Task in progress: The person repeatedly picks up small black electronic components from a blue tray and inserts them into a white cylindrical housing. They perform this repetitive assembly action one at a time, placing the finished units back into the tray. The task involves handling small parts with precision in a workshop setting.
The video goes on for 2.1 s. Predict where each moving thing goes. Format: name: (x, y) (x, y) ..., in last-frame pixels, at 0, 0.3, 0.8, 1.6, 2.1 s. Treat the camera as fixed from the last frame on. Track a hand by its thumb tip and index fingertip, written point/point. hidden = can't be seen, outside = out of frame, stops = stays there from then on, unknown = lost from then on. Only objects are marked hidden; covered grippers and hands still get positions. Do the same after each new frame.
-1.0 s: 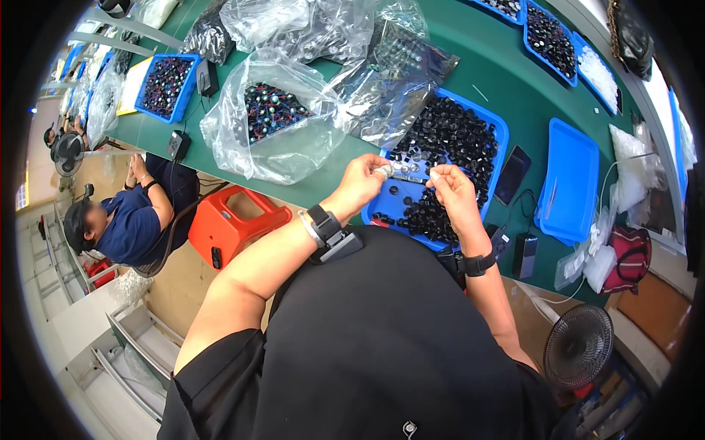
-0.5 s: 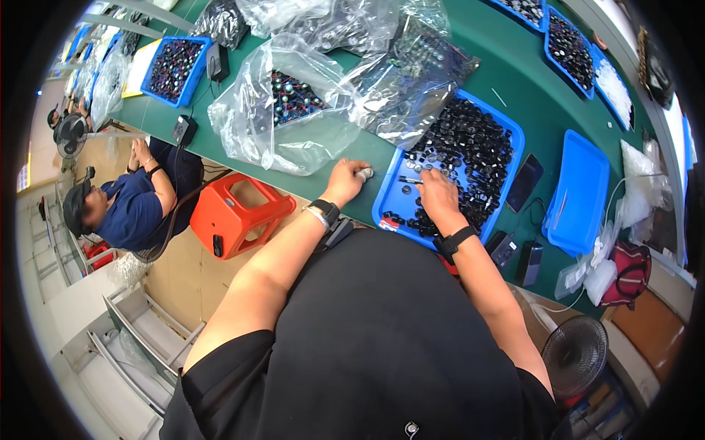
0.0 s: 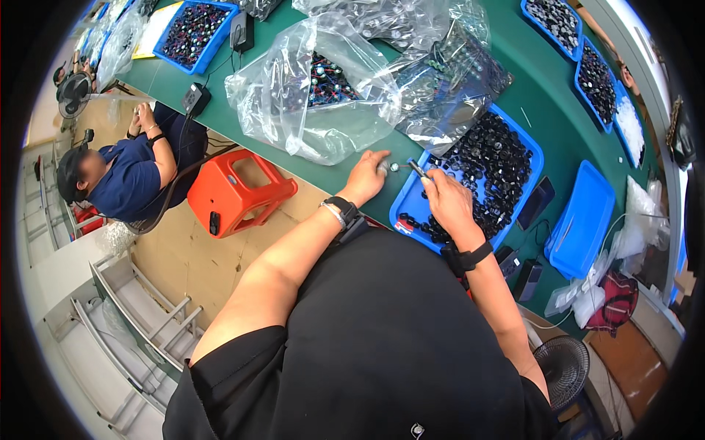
slim metal hand tool: (418, 168) (405, 171) (405, 170) (452, 175) hidden
small round white and teal component: (394, 167) (394, 167) (396, 165) (397, 163) (433, 183)
left hand: (385, 169)/(390, 153) (391, 177)/(396, 160) (390, 176)/(397, 160) (394, 175)/(401, 158) (434, 197)/(442, 176)
right hand: (426, 183)/(433, 181) (413, 183)/(418, 174) (413, 180)/(415, 175) (452, 189)/(457, 181) (444, 188)/(437, 187)

